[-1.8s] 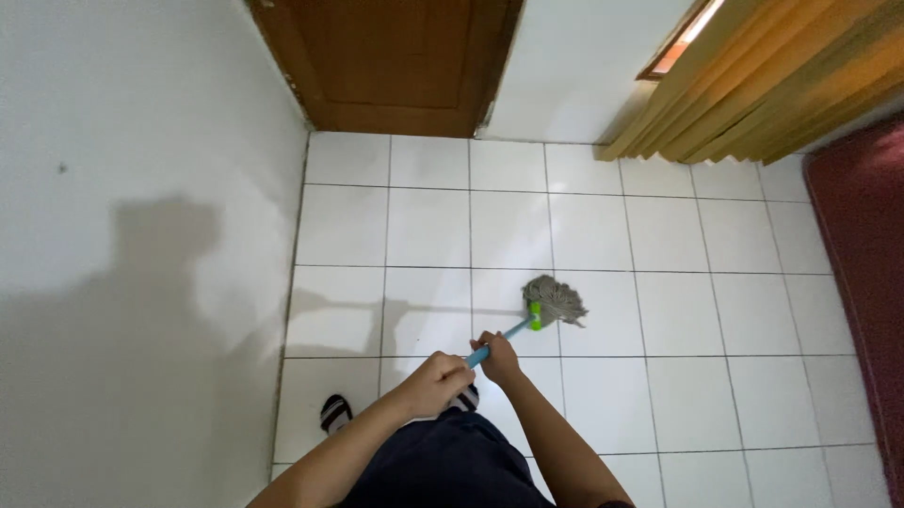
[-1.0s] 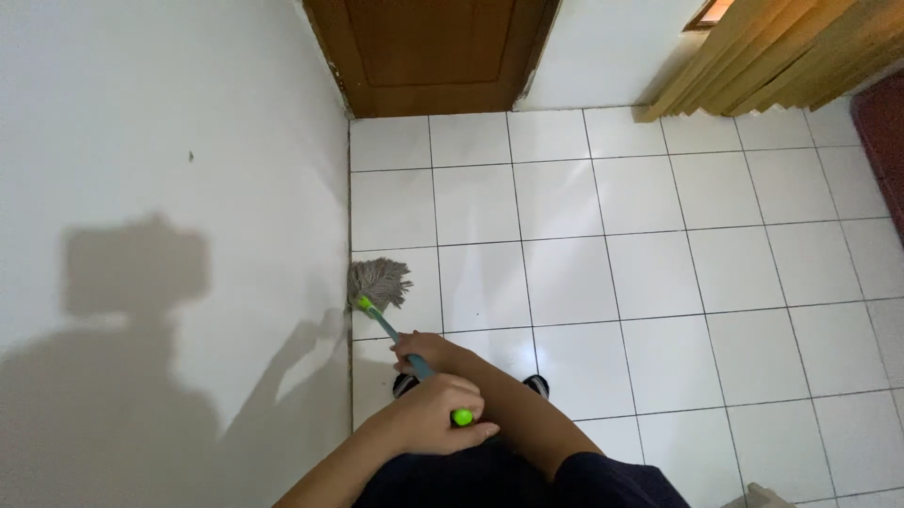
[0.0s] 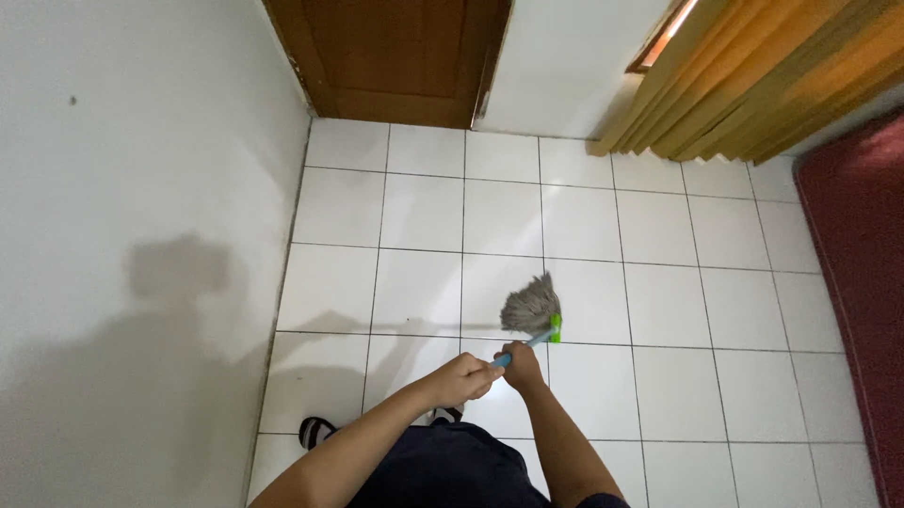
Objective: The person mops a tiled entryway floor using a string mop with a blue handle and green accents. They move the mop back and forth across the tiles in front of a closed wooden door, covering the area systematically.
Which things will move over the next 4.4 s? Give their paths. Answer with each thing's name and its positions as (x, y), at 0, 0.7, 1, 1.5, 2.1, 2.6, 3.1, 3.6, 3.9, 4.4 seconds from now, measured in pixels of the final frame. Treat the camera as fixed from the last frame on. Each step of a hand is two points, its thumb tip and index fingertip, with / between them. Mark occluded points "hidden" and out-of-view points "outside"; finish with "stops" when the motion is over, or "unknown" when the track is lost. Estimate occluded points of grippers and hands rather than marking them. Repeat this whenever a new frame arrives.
string mop with blue handle and green accents: (551, 329) (372, 329) (233, 352) (343, 347) (556, 379) (472, 402) (236, 405) (305, 415) (454, 405) (569, 442)
left hand: (498, 371)/(463, 401) (317, 415)/(294, 450) (287, 454)/(252, 481) (382, 480)/(341, 502) (471, 433)/(457, 452) (346, 433)/(321, 464) outside outside outside (464, 504)/outside
right hand: (493, 356)/(501, 362) (331, 372)/(347, 381) (252, 403)/(269, 395) (362, 406)/(366, 402) (487, 407)/(493, 405) (381, 412)/(404, 425) (237, 456)/(259, 447) (318, 466)/(335, 460) (441, 454)/(448, 458) (484, 449)/(491, 446)

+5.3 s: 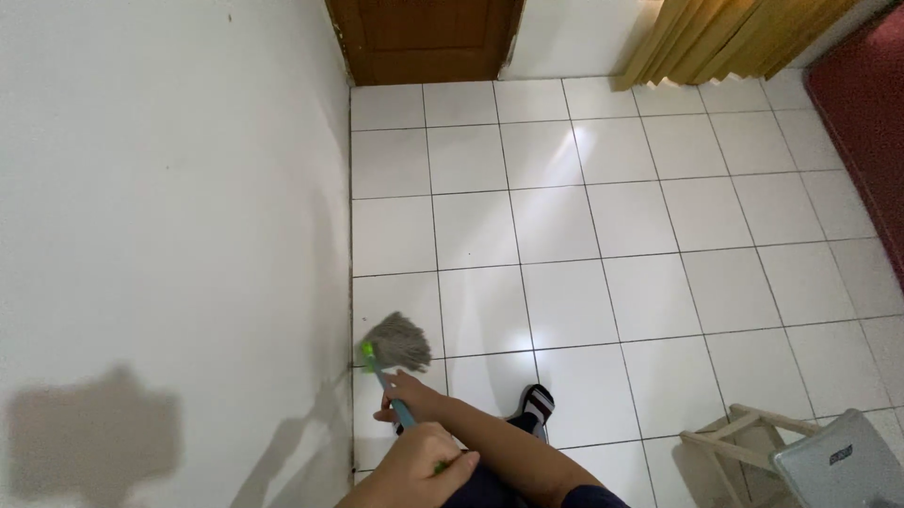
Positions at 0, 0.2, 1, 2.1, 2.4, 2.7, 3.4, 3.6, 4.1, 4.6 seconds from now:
string mop with blue handle and green accents: (370, 356) (358, 363) (629, 344) (406, 336) (387, 348) (504, 324) (663, 321) (606, 317) (390, 295) (413, 285)
left hand: (473, 462)/(441, 485) (471, 481)/(433, 497) (613, 386)/(588, 405) (483, 411)/(453, 433) (532, 430)/(486, 446) (609, 403)/(562, 412) (589, 334)/(568, 354) (553, 322)/(529, 347) (502, 357)/(458, 365) (490, 350)/(465, 342)
right hand: (378, 419)/(391, 413) (377, 431)/(395, 424) (580, 372)/(578, 374) (402, 384)/(396, 376) (407, 405)/(425, 399) (497, 365)/(492, 364) (573, 343)/(575, 343) (536, 342)/(532, 341) (401, 340)/(412, 335) (423, 324)/(433, 329)

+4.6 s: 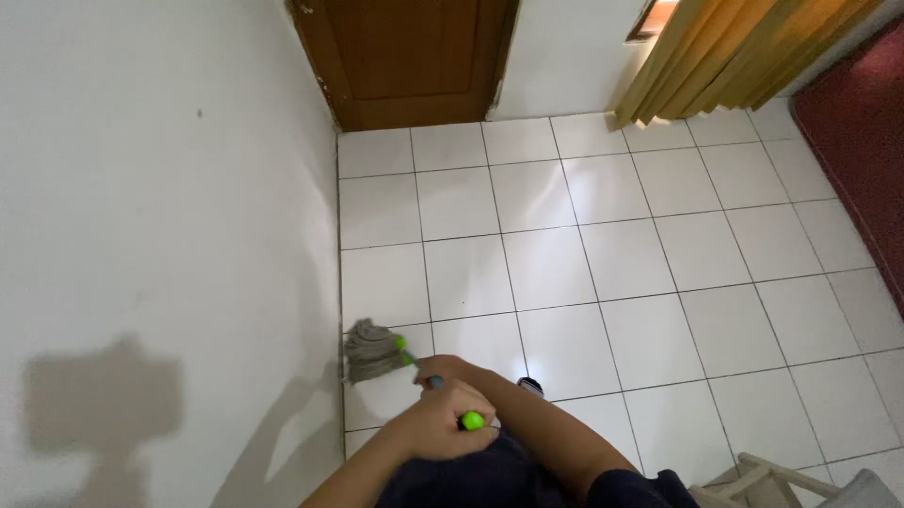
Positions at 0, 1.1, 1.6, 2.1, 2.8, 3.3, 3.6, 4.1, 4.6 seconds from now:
string mop with blue handle and green accents: (403, 351) (619, 302) (422, 275) (422, 264) (653, 248) (536, 245) (415, 233) (412, 225) (587, 208)
left hand: (488, 439)/(459, 433) (535, 310)/(541, 326) (463, 295)/(445, 325) (488, 295)/(460, 313) (567, 261)/(550, 275) (522, 265)/(515, 280) (475, 247)/(453, 269) (472, 263)/(445, 273) (510, 215)/(500, 228)
right hand: (415, 383)/(426, 387) (535, 329)/(552, 337) (412, 327)/(410, 332) (418, 322)/(426, 323) (574, 289)/(582, 294) (496, 301)/(507, 302) (407, 303)/(416, 299) (415, 290)/(420, 291) (528, 260)/(534, 263)

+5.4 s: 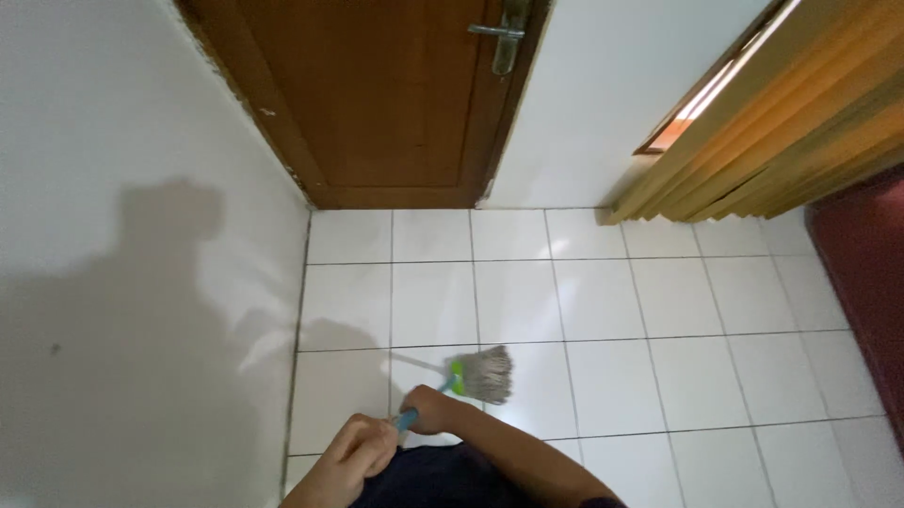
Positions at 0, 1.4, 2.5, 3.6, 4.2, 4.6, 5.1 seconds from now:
string mop with blue handle and green accents: (456, 378) (600, 332) (269, 278) (586, 266) (376, 233) (275, 207) (459, 204)
left hand: (385, 433)/(380, 454) (526, 334)/(516, 348) (357, 340)/(322, 358) (495, 272)/(485, 285) (356, 288)/(330, 292) (344, 275)/(306, 281) (453, 235)/(430, 242)
right hand: (403, 425)/(416, 425) (526, 338)/(536, 348) (302, 344)/(319, 342) (516, 295)/(518, 302) (345, 296)/(362, 299) (289, 285)/(315, 286) (438, 265)/(447, 273)

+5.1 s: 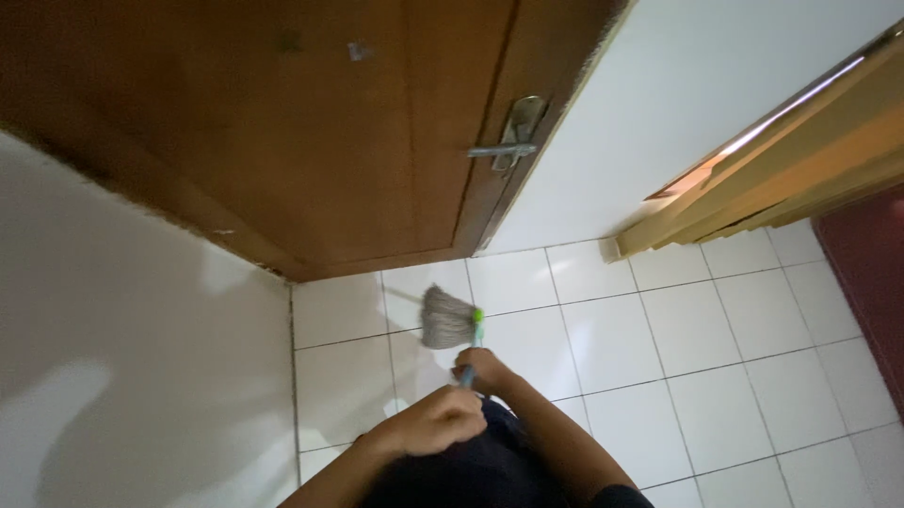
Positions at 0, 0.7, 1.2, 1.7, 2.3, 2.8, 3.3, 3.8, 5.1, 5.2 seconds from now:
string mop with blue handle and green accents: (476, 326) (513, 285) (291, 318) (379, 330) (588, 349) (536, 365) (333, 394) (341, 429) (523, 425) (486, 418)
left hand: (483, 425)/(456, 438) (453, 391)/(444, 413) (358, 441)/(346, 459) (387, 456)/(380, 475) (538, 429)/(534, 444) (491, 448)/(495, 466) outside outside outside outside
right hand: (453, 371)/(464, 380) (456, 351)/(468, 356) (300, 399)/(316, 394) (374, 399)/(385, 395) (531, 386)/(541, 386) (491, 408)/(485, 404) (328, 448)/(337, 439) (360, 482)/(371, 471) (456, 450)/(464, 456) (424, 451)/(435, 458)

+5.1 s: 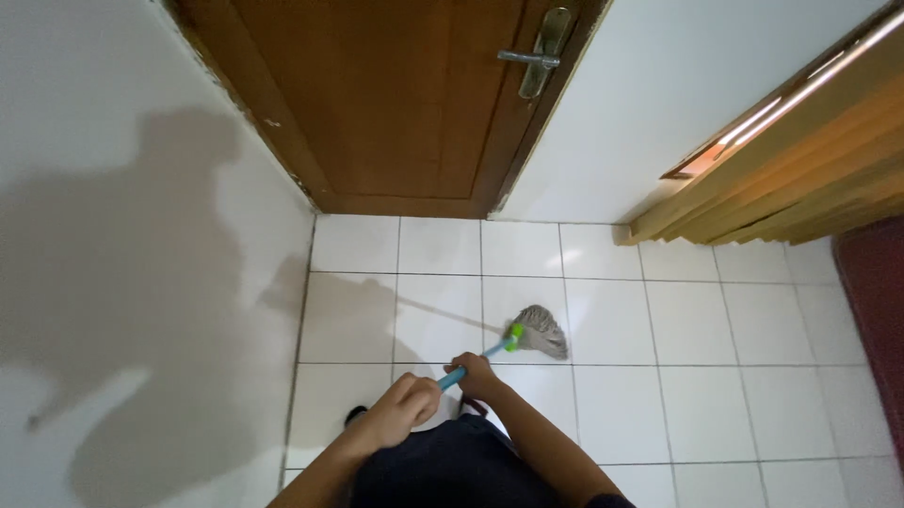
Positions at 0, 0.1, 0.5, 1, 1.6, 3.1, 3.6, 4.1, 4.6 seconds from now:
string mop with blue handle and green accents: (513, 337) (478, 326) (308, 341) (352, 362) (577, 382) (288, 445) (461, 434) (596, 452) (507, 471)
left hand: (430, 394)/(416, 419) (405, 407)/(410, 410) (353, 475)/(318, 494) (389, 499)/(351, 499) (494, 456)/(480, 470) outside outside (513, 493)/outside outside
right hand: (446, 370)/(452, 378) (415, 365)/(425, 374) (311, 411)/(317, 404) (364, 418)/(372, 408) (515, 418)/(518, 409) (318, 489)/(331, 471) (447, 461)/(444, 453) (519, 460)/(525, 447) (461, 477)/(452, 475)

